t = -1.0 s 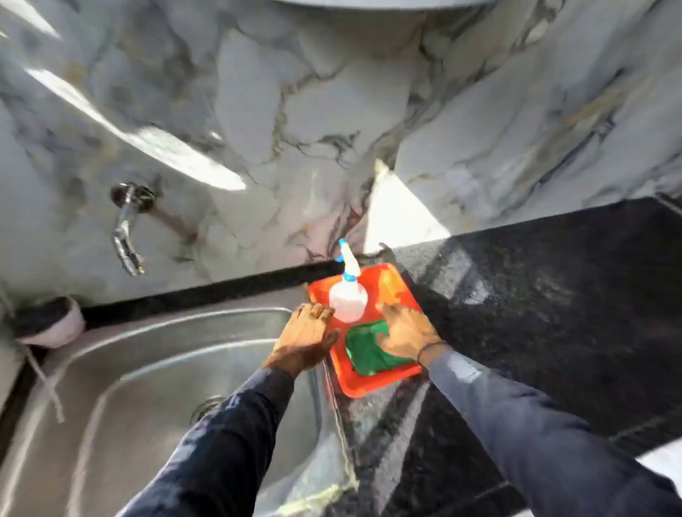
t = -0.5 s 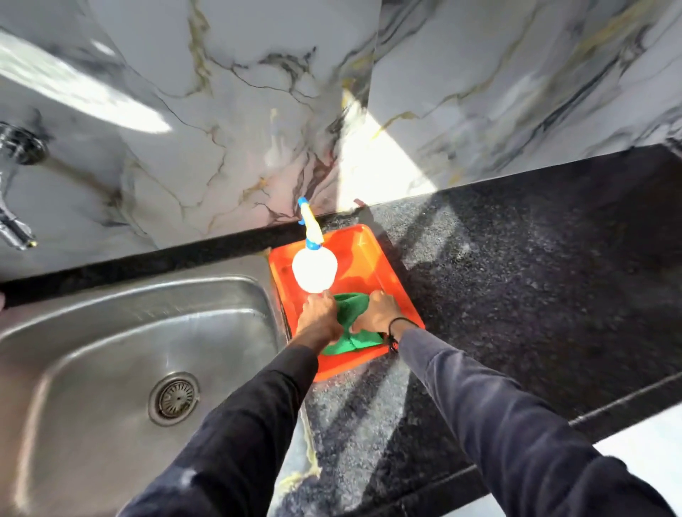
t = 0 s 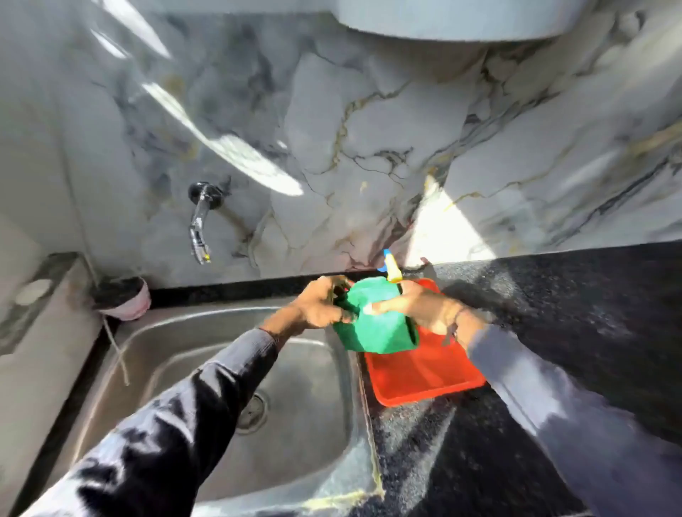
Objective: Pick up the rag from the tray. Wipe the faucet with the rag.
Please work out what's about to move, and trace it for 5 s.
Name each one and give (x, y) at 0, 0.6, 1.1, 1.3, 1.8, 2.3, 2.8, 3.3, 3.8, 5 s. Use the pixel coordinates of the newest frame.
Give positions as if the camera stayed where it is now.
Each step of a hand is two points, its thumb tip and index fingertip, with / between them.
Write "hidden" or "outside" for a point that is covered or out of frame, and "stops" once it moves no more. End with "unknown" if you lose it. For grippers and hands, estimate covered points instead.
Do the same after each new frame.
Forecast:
green rag: (375, 318) (191, 156) (169, 182) (179, 189) (189, 194) (188, 206) (183, 186) (192, 200) hidden (186, 223)
left hand: (344, 321)/(347, 299) (135, 123)/(162, 102) (156, 116)/(173, 85) (158, 118)/(174, 87) stops
right hand: (370, 316)/(372, 280) (199, 176)/(206, 164) (168, 192)/(181, 197) (171, 199)/(218, 185) (170, 192)/(222, 200) (194, 190)/(178, 200) (194, 194)/(218, 186) (176, 195)/(190, 206) unknown

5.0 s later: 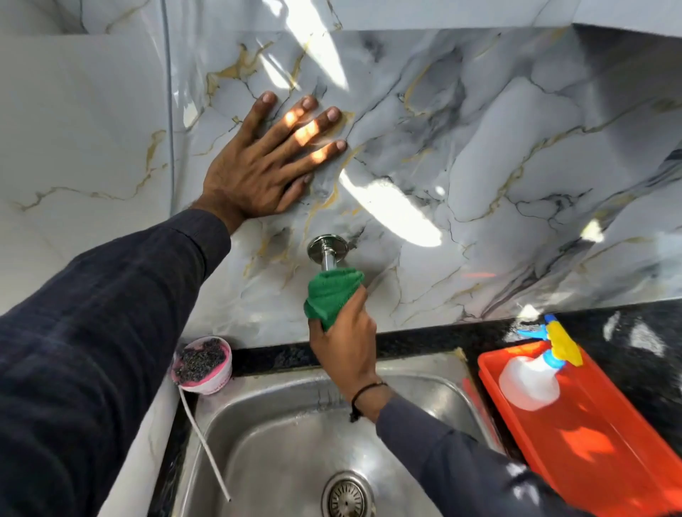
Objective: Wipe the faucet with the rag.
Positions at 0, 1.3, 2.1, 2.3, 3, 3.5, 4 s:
green rag: (332, 295) (310, 261) (316, 259) (333, 261) (325, 266) (334, 319) (361, 345)
left hand: (307, 166)/(338, 128) (309, 167)/(340, 127) (310, 167)/(340, 127) (310, 167)/(339, 127) (309, 165)/(339, 125) (308, 163)/(338, 125) (373, 244)/(353, 211)
right hand: (309, 312)/(350, 286) (308, 283)/(338, 243) (321, 244)/(332, 262) (342, 256)/(342, 271) (312, 275)/(348, 264) (321, 335)/(361, 302) (370, 373)/(379, 318)

